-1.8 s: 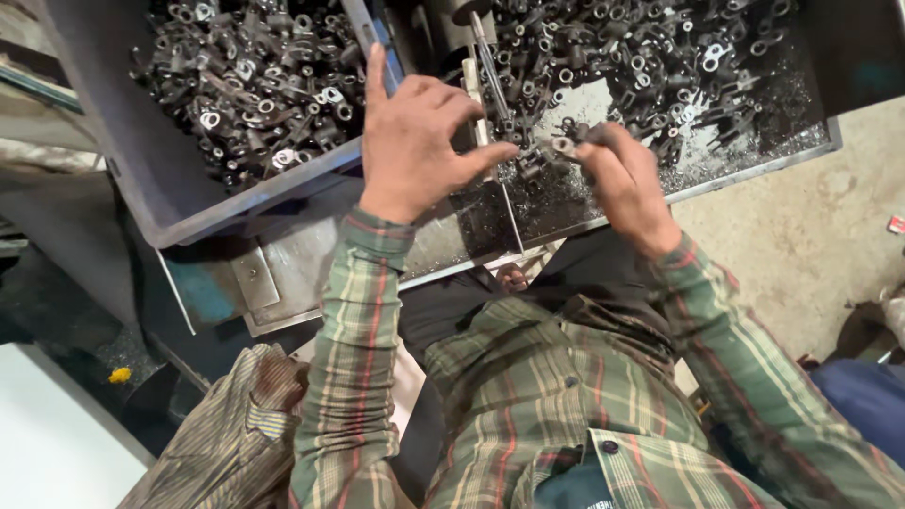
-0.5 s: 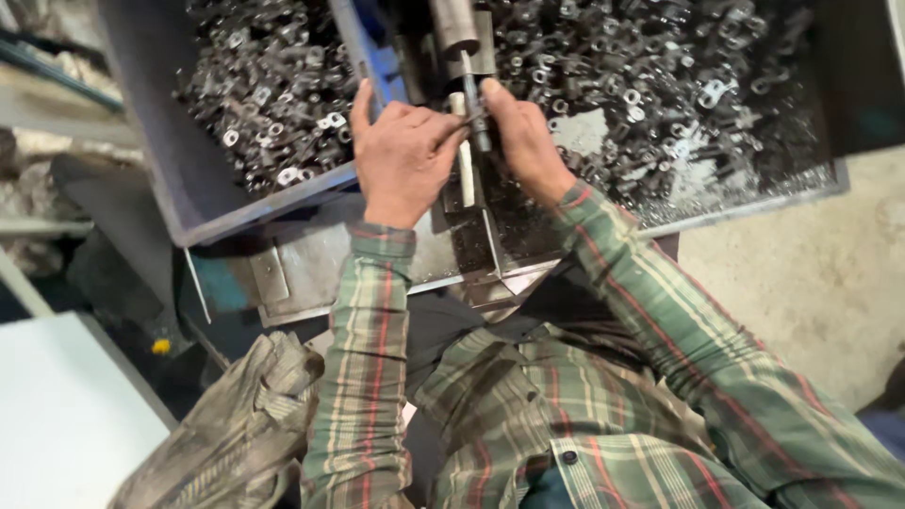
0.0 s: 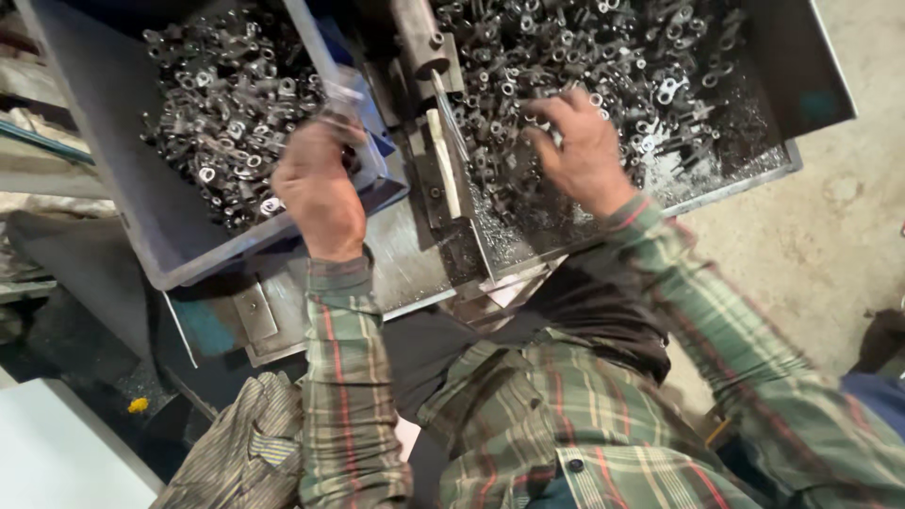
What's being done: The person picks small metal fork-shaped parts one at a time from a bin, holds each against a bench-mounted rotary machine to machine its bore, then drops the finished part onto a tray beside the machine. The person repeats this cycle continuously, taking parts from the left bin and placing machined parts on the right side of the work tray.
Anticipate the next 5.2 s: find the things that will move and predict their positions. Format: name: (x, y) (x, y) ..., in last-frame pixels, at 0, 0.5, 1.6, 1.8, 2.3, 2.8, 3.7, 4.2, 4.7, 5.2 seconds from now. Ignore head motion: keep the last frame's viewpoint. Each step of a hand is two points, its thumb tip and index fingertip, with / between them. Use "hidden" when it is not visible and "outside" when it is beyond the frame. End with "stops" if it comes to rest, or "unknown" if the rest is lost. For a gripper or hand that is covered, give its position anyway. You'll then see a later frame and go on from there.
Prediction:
small metal fork-shaped part: hidden (540, 121) (455, 142) (454, 136) (458, 140) (449, 142) hidden hidden hidden hidden
small metal fork-shaped part: hidden hidden hidden hidden hidden hidden (548, 98) (465, 168) (458, 160) (457, 151)
left hand: (324, 129)/(339, 118) (478, 185)/(428, 120) (448, 169)/(425, 142) (442, 158)/(424, 131) (443, 154)/(439, 140) (446, 167)/(433, 154) (304, 133)/(307, 114) (459, 188)/(430, 146) (456, 178)/(429, 142) (451, 166)/(422, 129)
right hand: (524, 128)/(529, 108) (534, 139)/(537, 118) (467, 127)/(468, 128) (471, 125)/(473, 139) (473, 116)/(471, 145) (465, 120)/(469, 147) (562, 116)/(545, 105) (487, 150)/(487, 146) (475, 156)/(474, 140) (470, 129)/(476, 152)

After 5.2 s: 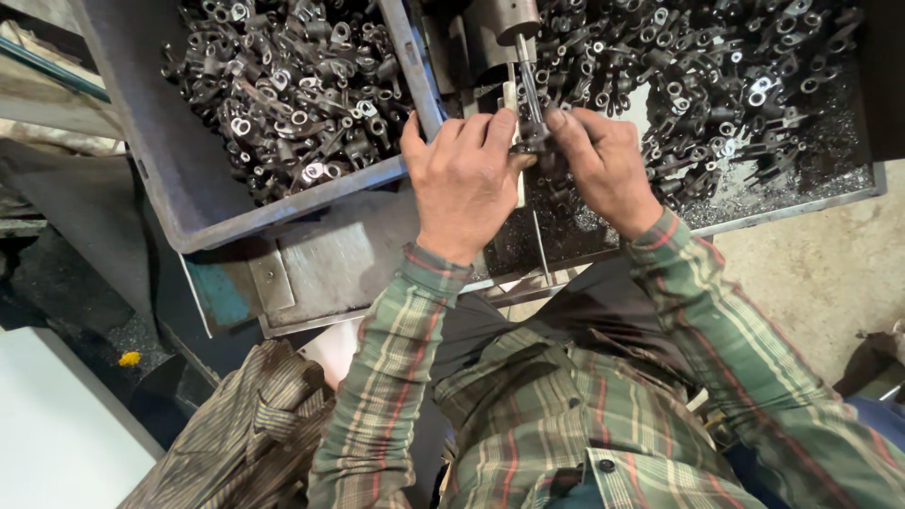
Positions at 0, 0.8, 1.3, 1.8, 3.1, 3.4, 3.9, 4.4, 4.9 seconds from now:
small metal fork-shaped part: (539, 140) (526, 131) (521, 173) hidden hidden hidden hidden hidden hidden
small metal fork-shaped part: hidden hidden hidden (603, 149) (532, 119) (532, 123) (529, 177) hidden hidden
small metal fork-shaped part: hidden hidden hidden hidden hidden hidden hidden (615, 144) (545, 165)
left hand: (530, 156)/(510, 112) (513, 153)/(509, 126) (510, 190)/(503, 179) (516, 163)/(494, 141) (515, 136)/(520, 126) (520, 140)/(521, 134) (501, 189)/(502, 185) (558, 198)/(514, 140) (534, 187)/(523, 161)
right hand: (557, 117)/(553, 142) (551, 102)/(522, 132) (579, 198)/(554, 230) (595, 158)/(612, 137) (544, 71)/(532, 130) (549, 80)/(523, 129) (592, 165)/(561, 203) (631, 160)/(626, 143) (573, 167)/(572, 150)

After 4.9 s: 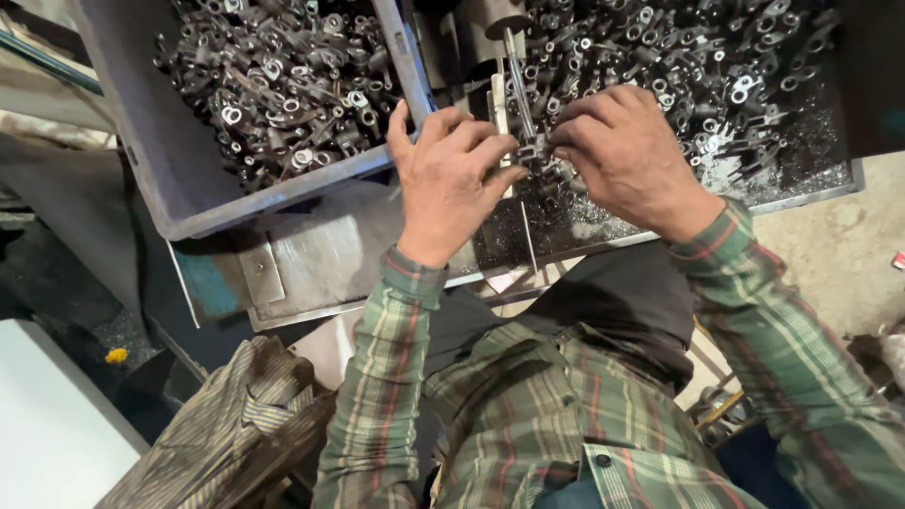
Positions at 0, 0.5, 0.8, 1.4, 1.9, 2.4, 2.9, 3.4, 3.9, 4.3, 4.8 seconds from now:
small metal fork-shaped part: (532, 150) (526, 143) (522, 140) (518, 116) (519, 116) (520, 130) (451, 118) hidden hidden hidden hidden
small metal fork-shaped part: hidden hidden hidden hidden hidden hidden (547, 170) (537, 150) (534, 134) (528, 116) (523, 99)
left hand: (521, 172)/(511, 146) (514, 167)/(508, 138) (509, 154)/(500, 128) (506, 133)/(493, 95) (502, 133)/(500, 112) (515, 148)/(502, 125) (434, 127)/(442, 112) (520, 171)/(509, 152) (514, 149)/(511, 136) (509, 134)/(506, 120) (498, 119)/(502, 104)
right hand: (560, 152)/(558, 135) (550, 139)/(546, 128) (543, 138)/(541, 125) (548, 111)/(543, 101) (540, 114)/(539, 101) (545, 126)/(543, 116) (564, 189)/(547, 169) (560, 154)/(553, 130) (552, 140)/(548, 111) (547, 119)/(547, 99) (542, 103)/(544, 78)

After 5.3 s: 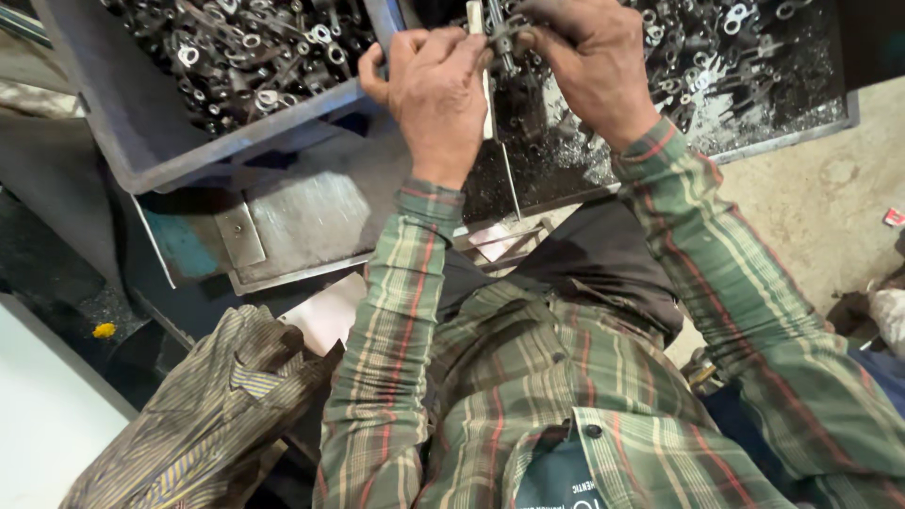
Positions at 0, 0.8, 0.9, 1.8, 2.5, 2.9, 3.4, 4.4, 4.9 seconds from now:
small metal fork-shaped part: hidden (544, 127) (545, 127) (519, 75) (510, 39) (505, 21) (516, 88) hidden hidden
left hand: (489, 49)/(483, 38) (488, 91)/(474, 72) (489, 84)/(478, 71) (493, 90)/(491, 75) (481, 56)/(479, 36) (479, 37)/(480, 23) (489, 93)/(489, 91) (496, 81)/(492, 68) (484, 79)/(486, 41)
right hand: (531, 32)/(528, 10) (562, 142)/(552, 122) (567, 154)/(553, 120) (544, 76)/(540, 49) (532, 37)/(528, 15) (529, 24)/outside (544, 93)/(538, 67) (539, 33)/(545, 72) (508, 35)/(517, 70)

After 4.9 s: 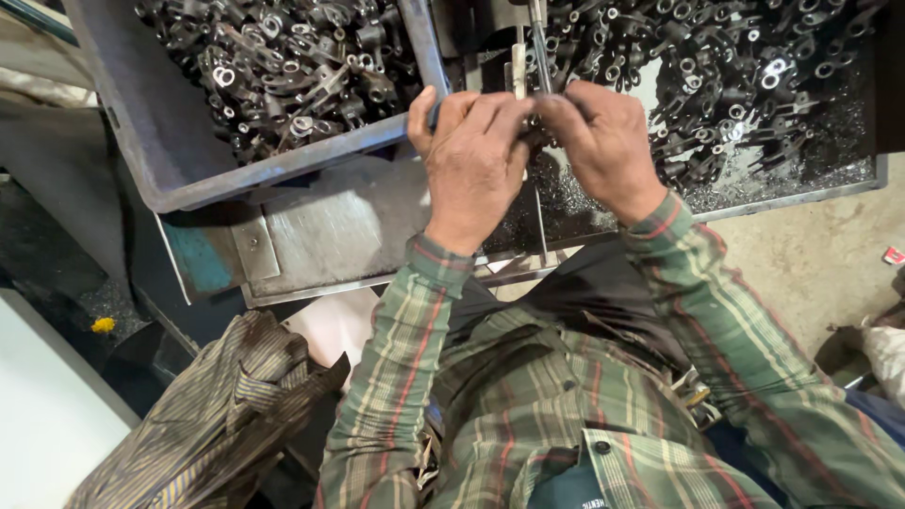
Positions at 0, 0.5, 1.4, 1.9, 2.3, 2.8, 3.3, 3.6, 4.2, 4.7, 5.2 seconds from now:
small metal fork-shaped part: (539, 124) (540, 111) (526, 98) (515, 125) (395, 56) hidden hidden hidden hidden hidden hidden
small metal fork-shaped part: hidden hidden hidden hidden hidden hidden (671, 96) (657, 105) (553, 141) (548, 135) (543, 120)
left hand: (524, 134)/(531, 99) (525, 126)/(527, 99) (504, 102)/(504, 80) (501, 132)/(492, 113) (378, 71)/(398, 73) (487, 59)/(454, 34) (517, 99)/(480, 68) (541, 157)/(490, 84) (535, 172)/(484, 104) (530, 158)/(486, 107) (527, 142)/(488, 111)
right hand: (552, 93)/(555, 123) (561, 89)/(544, 126) (545, 33)/(509, 97) (542, 65)/(507, 115) (611, 181)/(648, 147) (611, 137)/(720, 57) (648, 94)/(666, 87) (656, 101)/(658, 88) (584, 132)/(584, 110) (576, 130)/(575, 110) (571, 111)/(571, 90)

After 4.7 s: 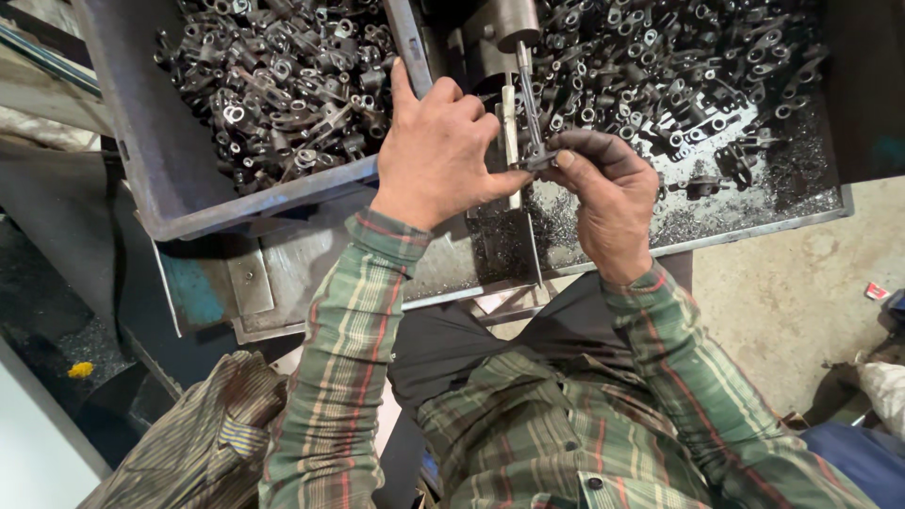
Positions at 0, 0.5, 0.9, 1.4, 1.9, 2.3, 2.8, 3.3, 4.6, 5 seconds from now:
small metal fork-shaped part: (543, 161) (537, 148) (534, 139) (532, 122) (518, 134) (541, 158) (334, 122) hidden hidden hidden
small metal fork-shaped part: hidden hidden hidden hidden hidden hidden (651, 154) (544, 161) (534, 119) (535, 129)
left hand: (527, 183)/(483, 136) (523, 169)/(485, 141) (524, 157)/(488, 148) (521, 138)/(506, 120) (512, 149)/(507, 133) (518, 174)/(513, 156) (366, 136)/(347, 115) (530, 179)/(524, 156) (520, 130)/(510, 117) (522, 139)/(512, 129)
right hand: (569, 157)/(567, 138) (564, 139)/(563, 120) (560, 109)/(545, 147) (561, 93)/(529, 128) (550, 102)/(536, 135) (576, 154)/(554, 180) (638, 162)/(648, 130) (568, 151)/(558, 144) (551, 112)/(548, 99) (553, 104)/(547, 107)

